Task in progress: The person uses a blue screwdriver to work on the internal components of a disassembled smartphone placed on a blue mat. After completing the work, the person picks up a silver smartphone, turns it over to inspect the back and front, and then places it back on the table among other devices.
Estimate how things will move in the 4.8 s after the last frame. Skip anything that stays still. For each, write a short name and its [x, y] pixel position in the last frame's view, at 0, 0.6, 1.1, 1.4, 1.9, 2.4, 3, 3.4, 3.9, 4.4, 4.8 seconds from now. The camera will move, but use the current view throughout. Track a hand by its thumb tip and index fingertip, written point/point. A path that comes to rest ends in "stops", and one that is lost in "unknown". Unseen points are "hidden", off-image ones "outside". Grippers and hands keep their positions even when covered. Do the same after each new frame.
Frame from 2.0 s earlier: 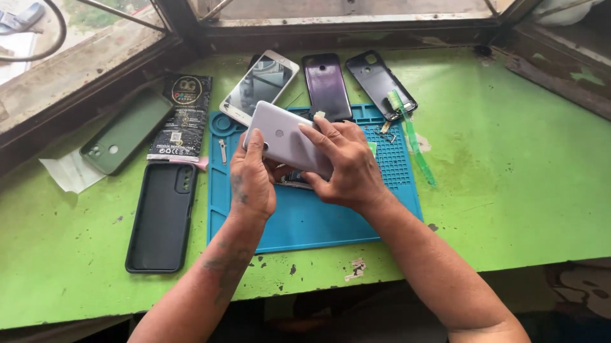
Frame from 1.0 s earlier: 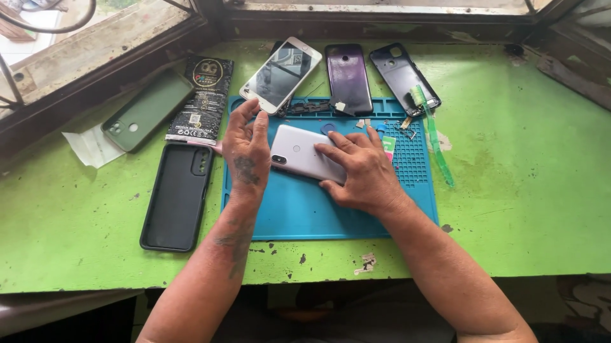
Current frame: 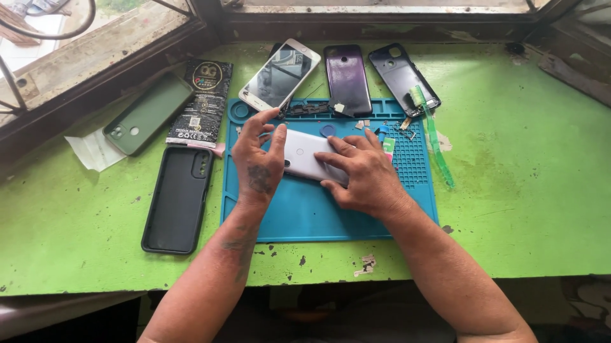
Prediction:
left hand: [281, 125]/[278, 110] [307, 140]/[303, 106] [263, 130]/[265, 99] [276, 136]/[270, 101] [284, 150]/[280, 109] [272, 145]/[269, 105] [287, 167]/[290, 113] [288, 169]/[293, 117] [293, 178]/[294, 117] [293, 178]/[287, 110] [291, 164]/[285, 117]
right hand: [323, 182]/[317, 157] [324, 183]/[318, 158] [327, 185]/[318, 154] [325, 184]/[318, 156] [317, 182]/[314, 148] [316, 185]/[309, 150] [325, 166]/[320, 121] [322, 175]/[306, 124] [322, 175]/[305, 115] [314, 176]/[299, 117] [312, 163]/[306, 139]

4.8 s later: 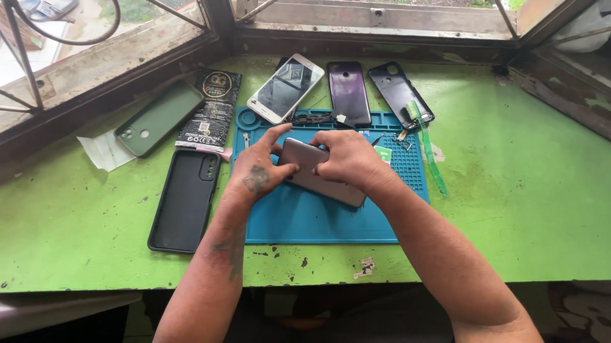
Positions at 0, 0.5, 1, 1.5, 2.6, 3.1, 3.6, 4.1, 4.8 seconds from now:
silver smartphone: [322, 172] [340, 146] [349, 140] [356, 134] [366, 148] [350, 174] [346, 179] [360, 142] [316, 130]
left hand: [295, 170]/[291, 125] [302, 137]/[302, 126] [271, 104]/[289, 106] [342, 127]/[340, 129] [345, 149]/[342, 164] [329, 126]/[329, 145] [326, 124]/[323, 145] [356, 145]/[352, 165] [305, 103]/[316, 125]
right hand: [316, 170]/[310, 147] [341, 139]/[344, 122] [352, 131]/[359, 112] [362, 126]/[371, 104] [383, 110]/[378, 124] [343, 135]/[346, 149] [338, 138]/[337, 153] [376, 104]/[370, 128] [328, 159]/[333, 171]

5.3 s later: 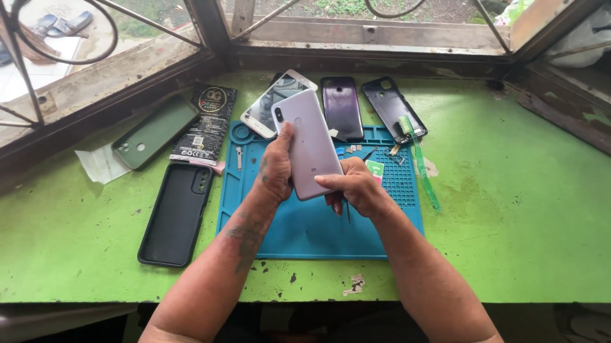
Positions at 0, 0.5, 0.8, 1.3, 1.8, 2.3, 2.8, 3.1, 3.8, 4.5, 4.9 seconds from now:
silver smartphone: [307, 144] [301, 138] [294, 137] [328, 142] [326, 153] [328, 148] [320, 140] [320, 139] [315, 129] [336, 158] [348, 134]
left hand: [291, 120]/[305, 139] [281, 128]/[299, 147] [275, 127]/[297, 149] [270, 119]/[265, 106] [286, 125]/[292, 133] [283, 123]/[291, 135] [271, 119]/[282, 131] [271, 122]/[281, 133] [304, 133]/[313, 154] [320, 148]/[318, 169] [339, 157]/[332, 150]
right hand: [317, 179]/[321, 190] [316, 170]/[321, 133] [324, 168]/[303, 149] [352, 142]/[348, 133] [367, 130]/[359, 140] [365, 126]/[348, 138] [364, 136]/[352, 152] [351, 142]/[351, 156] [346, 141]/[341, 159] [345, 151]/[343, 154] [363, 132]/[360, 127]

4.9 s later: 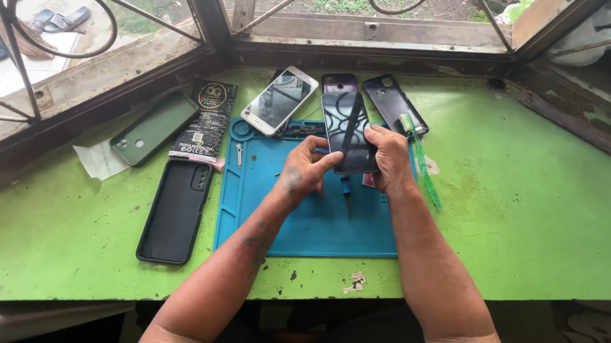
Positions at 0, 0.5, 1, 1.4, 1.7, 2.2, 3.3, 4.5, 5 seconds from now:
silver smartphone: [349, 131] [349, 128] [347, 121] [347, 118] [345, 117] [345, 116] [348, 101] stops
left hand: [340, 155]/[333, 148] [344, 156]/[336, 137] [343, 148]/[333, 132] [337, 151]/[328, 135] [334, 151]/[330, 140] [332, 149]/[328, 140] [341, 149]/[340, 135] [287, 125]/[282, 111] [283, 129]/[249, 93]
right hand: [364, 130]/[361, 124] [368, 124]/[368, 109] [369, 137]/[368, 114] [366, 140]/[368, 117] [363, 135]/[364, 122] [357, 139]/[359, 126] [367, 136]/[378, 117] [335, 136]/[332, 125] [311, 150]/[310, 144]

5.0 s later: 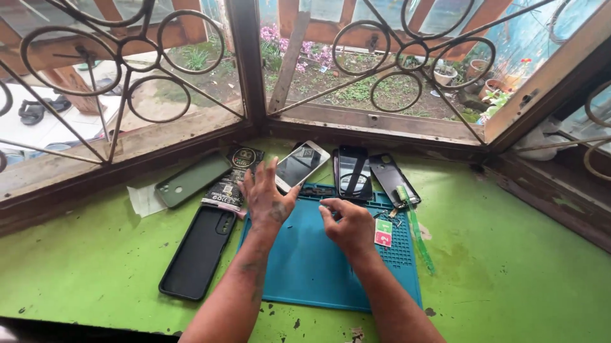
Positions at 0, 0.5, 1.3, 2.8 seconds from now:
white smartphone: [300, 166] [300, 166] [299, 171] [333, 213]
left hand: [299, 190]/[275, 159] [299, 194]/[276, 162] [305, 193]/[283, 170] [327, 213]/[326, 194]
right hand: [321, 208]/[321, 203] [307, 190]/[308, 178] [313, 182]/[312, 170] [342, 217]/[338, 204]

